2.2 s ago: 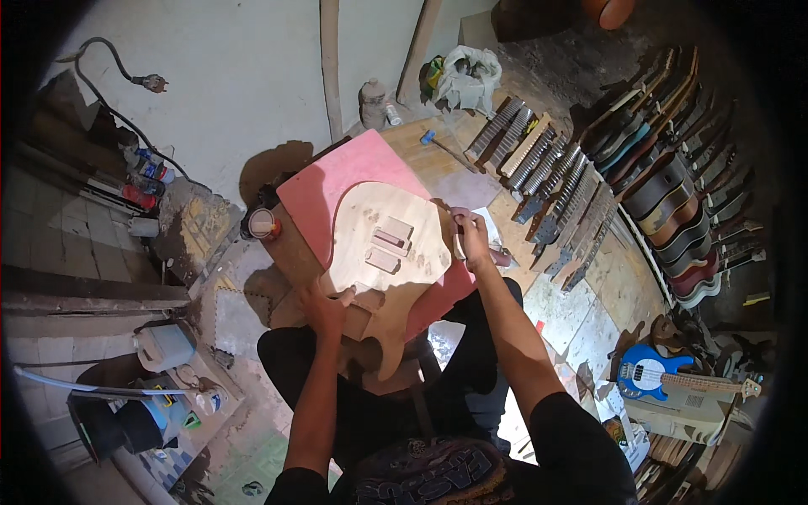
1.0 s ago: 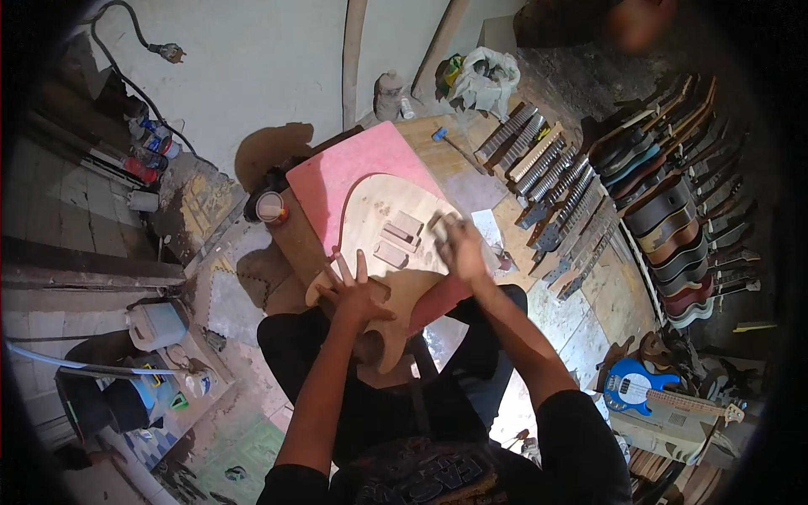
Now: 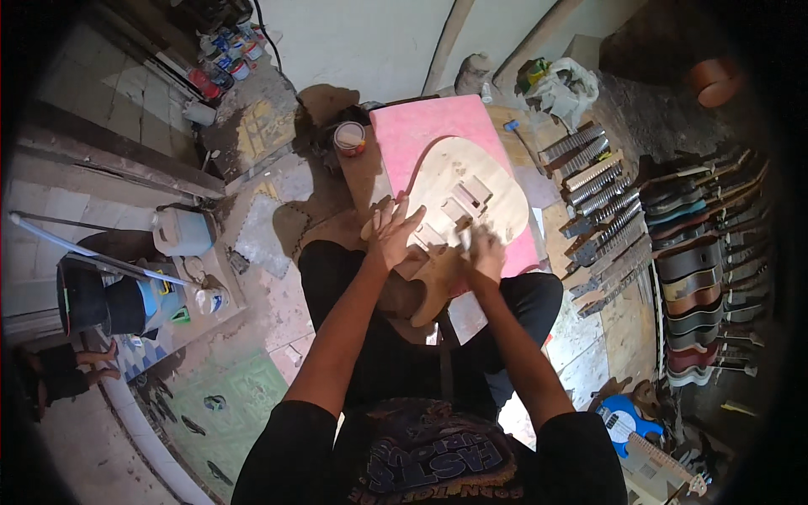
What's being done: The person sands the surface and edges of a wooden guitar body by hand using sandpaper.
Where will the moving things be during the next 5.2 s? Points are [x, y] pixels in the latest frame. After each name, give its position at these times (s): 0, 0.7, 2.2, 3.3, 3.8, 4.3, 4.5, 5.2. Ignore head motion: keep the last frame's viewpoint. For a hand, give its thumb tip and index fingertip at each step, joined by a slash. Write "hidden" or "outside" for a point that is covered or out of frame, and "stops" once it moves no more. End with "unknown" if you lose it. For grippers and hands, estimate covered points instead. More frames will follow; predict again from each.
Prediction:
small sanding block: [467, 240] [465, 243] [491, 248] [522, 255] [488, 242] [485, 233] [484, 230] [480, 220]
piece of sandpaper: [466, 232] [463, 236] [485, 241] [507, 248] [481, 236] [480, 227] [480, 224] [479, 213]
left hand: [415, 251]/[422, 210] [417, 256]/[422, 208] [413, 263]/[414, 205] [469, 248]/[462, 210] [427, 274]/[432, 212] [428, 269]/[442, 213] [424, 269]/[436, 213] [415, 259]/[428, 215]
right hand: [456, 258]/[465, 237] [454, 264]/[465, 242] [481, 262]/[493, 240] [505, 260]/[523, 242] [476, 260]/[485, 237] [447, 297]/[446, 286] [448, 295]/[450, 278] [477, 230]/[489, 217]

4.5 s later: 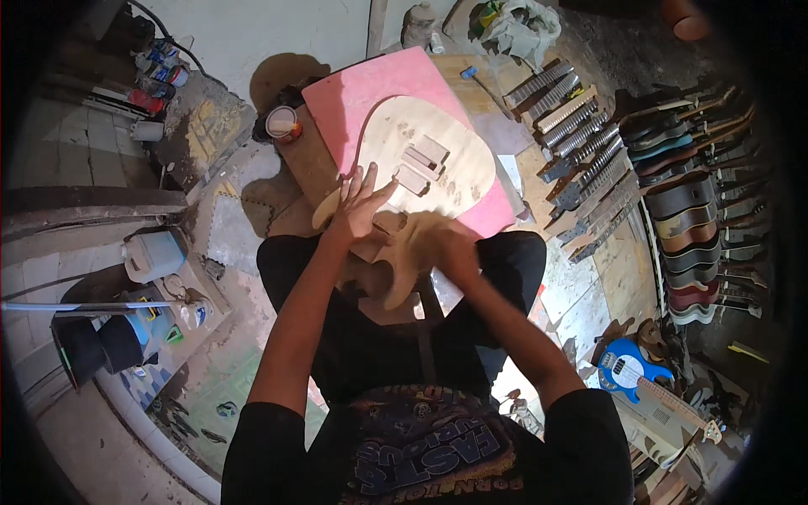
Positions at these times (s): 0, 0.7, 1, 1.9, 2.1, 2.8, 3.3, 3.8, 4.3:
unfinished wooden guitar body: [414, 177] [407, 177] [407, 178] [470, 127] [441, 119] [477, 144] [460, 174] [494, 163] [514, 166]
small sanding block: [450, 195] [445, 183] [494, 202] [477, 235] [484, 241] [468, 225] [471, 228] [474, 230] hidden
piece of sandpaper: [447, 186] [446, 174] [499, 183] [468, 207] [473, 210] [461, 195] [497, 193] [539, 193] [456, 160]
left hand: [392, 245]/[396, 181] [382, 234]/[388, 185] [407, 273]/[381, 245] [427, 138]/[411, 117] outside/[388, 11] [496, 63]/[482, 27] [451, 60]/[411, 37] [462, 75]/[438, 61] [461, 147]/[430, 140]
right hand: [423, 267]/[423, 249] [445, 192]/[457, 177] [497, 184]/[503, 180] [472, 211]/[469, 199] [476, 220]/[477, 198] [473, 195]/[450, 189] [455, 209]/[471, 196] [557, 187]/[552, 177] [471, 241]/[474, 186]

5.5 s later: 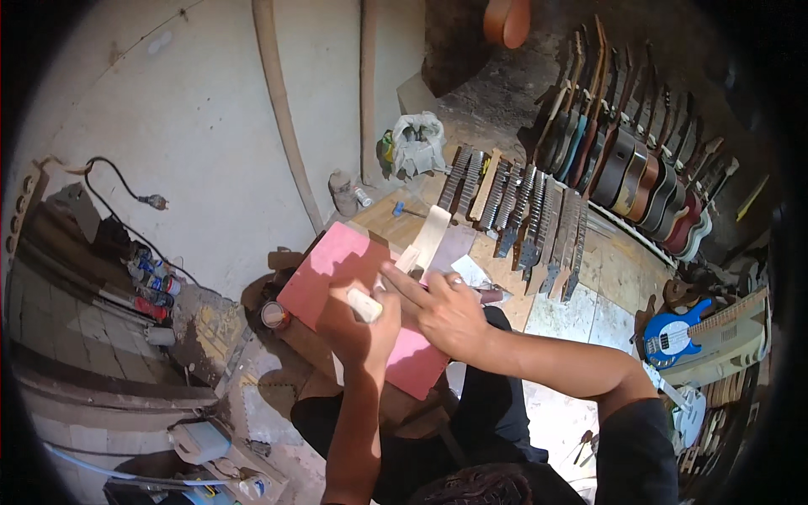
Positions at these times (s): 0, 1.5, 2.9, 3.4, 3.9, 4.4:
unfinished wooden guitar body: [407, 265] [397, 261] [386, 284] [376, 288] stops
left hand: [380, 287]/[367, 294] [357, 265]/[342, 268] [352, 270]/[341, 272] [343, 270]/[332, 270] [351, 262]/[338, 268] [342, 265]/[331, 270]
right hand: [419, 309]/[401, 279] [413, 300]/[393, 272] [397, 292]/[379, 266] [394, 293]/[377, 270] [399, 291]/[380, 264] [398, 298]/[377, 270]

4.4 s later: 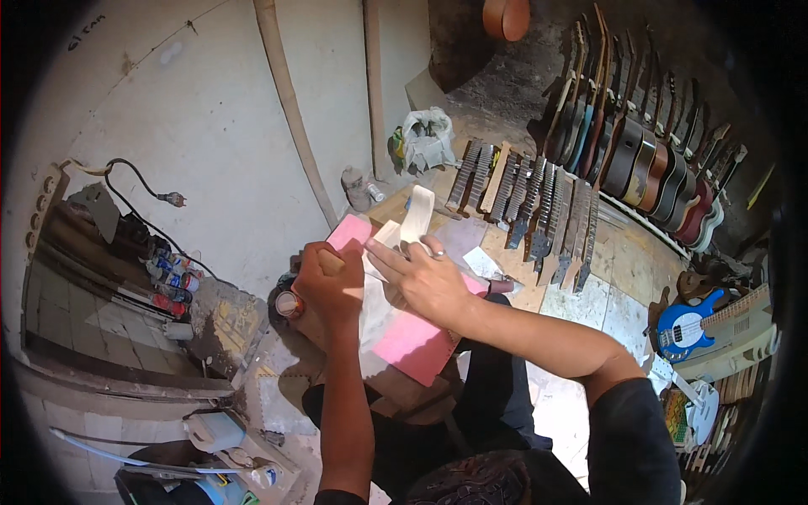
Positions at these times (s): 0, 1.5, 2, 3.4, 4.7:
unfinished wooden guitar body: [379, 275] [393, 260] [403, 275] [404, 282] [402, 268]
small sanding block: hidden hidden [446, 321] [432, 304] [409, 293]
piece of sandpaper: hidden [399, 296] [467, 300] [429, 299] [405, 289]
left hand: [346, 250]/[336, 255] [359, 248]/[351, 263] [386, 298]/[370, 306] [435, 330]/[415, 336] [407, 321]/[391, 328]
right hand: [400, 283]/[379, 256] [424, 304]/[390, 265] [478, 303]/[454, 291] [426, 301]/[439, 297] [408, 294]/[421, 290]

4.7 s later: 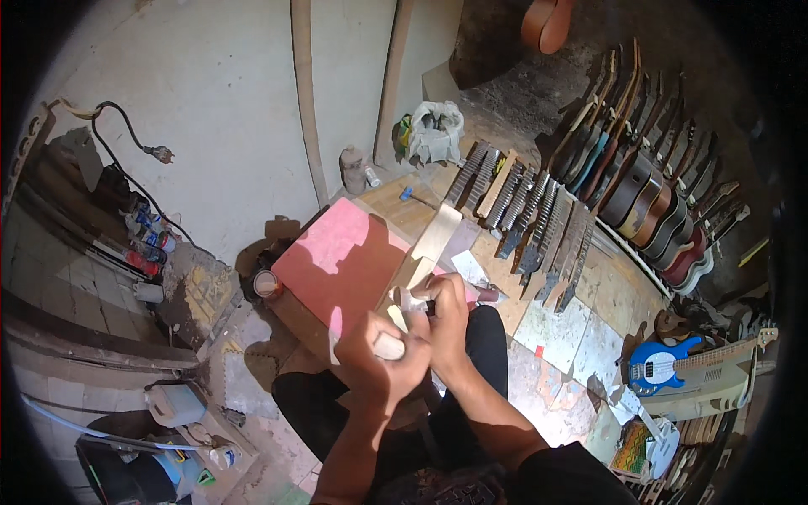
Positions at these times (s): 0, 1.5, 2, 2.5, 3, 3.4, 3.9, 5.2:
small sanding block: [410, 302] [421, 311] [420, 313] [419, 314] [415, 317] [405, 302] [404, 302] [419, 317]
piece of sandpaper: [407, 297] [417, 307] [417, 309] [415, 311] [411, 313] [401, 299] [400, 298] [415, 312]
left hand: [407, 334]/[390, 340] [424, 336]/[401, 344] [415, 334]/[393, 343] [404, 336]/[385, 342] stops

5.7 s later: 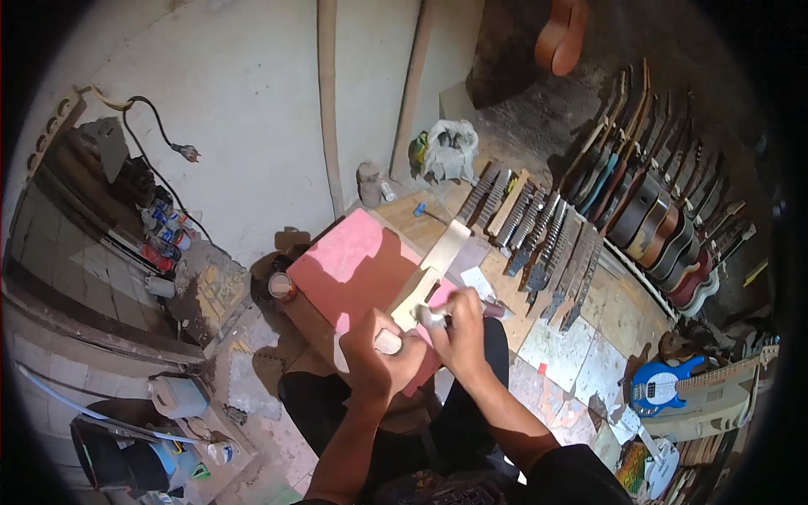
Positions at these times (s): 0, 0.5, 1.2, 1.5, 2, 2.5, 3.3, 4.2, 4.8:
unfinished wooden guitar body: [420, 282] [414, 283] [411, 282] [405, 281] [402, 283] [397, 289] [405, 307] [407, 312] [413, 311]
small sanding block: [431, 318] hidden hidden hidden hidden [433, 342] [441, 329] stops
piece of sandpaper: [425, 314] [433, 341] [424, 348] [420, 351] [413, 356] [441, 331] [392, 344] [415, 380] [399, 360]
left hand: [411, 330]/[394, 333] [405, 322]/[388, 328] [387, 317]/[372, 325] [374, 316]/[363, 324] [366, 316]/[358, 324] [365, 324]/[356, 329] [384, 371]/[365, 363] [380, 375]/[375, 371] [384, 379]/[376, 373]
right hand: [425, 314]/[442, 310] [434, 332]/[411, 291] [433, 335]/[405, 302] [425, 322]/[400, 289] [413, 357]/[379, 308] [435, 340]/[439, 336] [413, 382]/[387, 353] [427, 395]/[396, 365] [421, 385]/[397, 355]

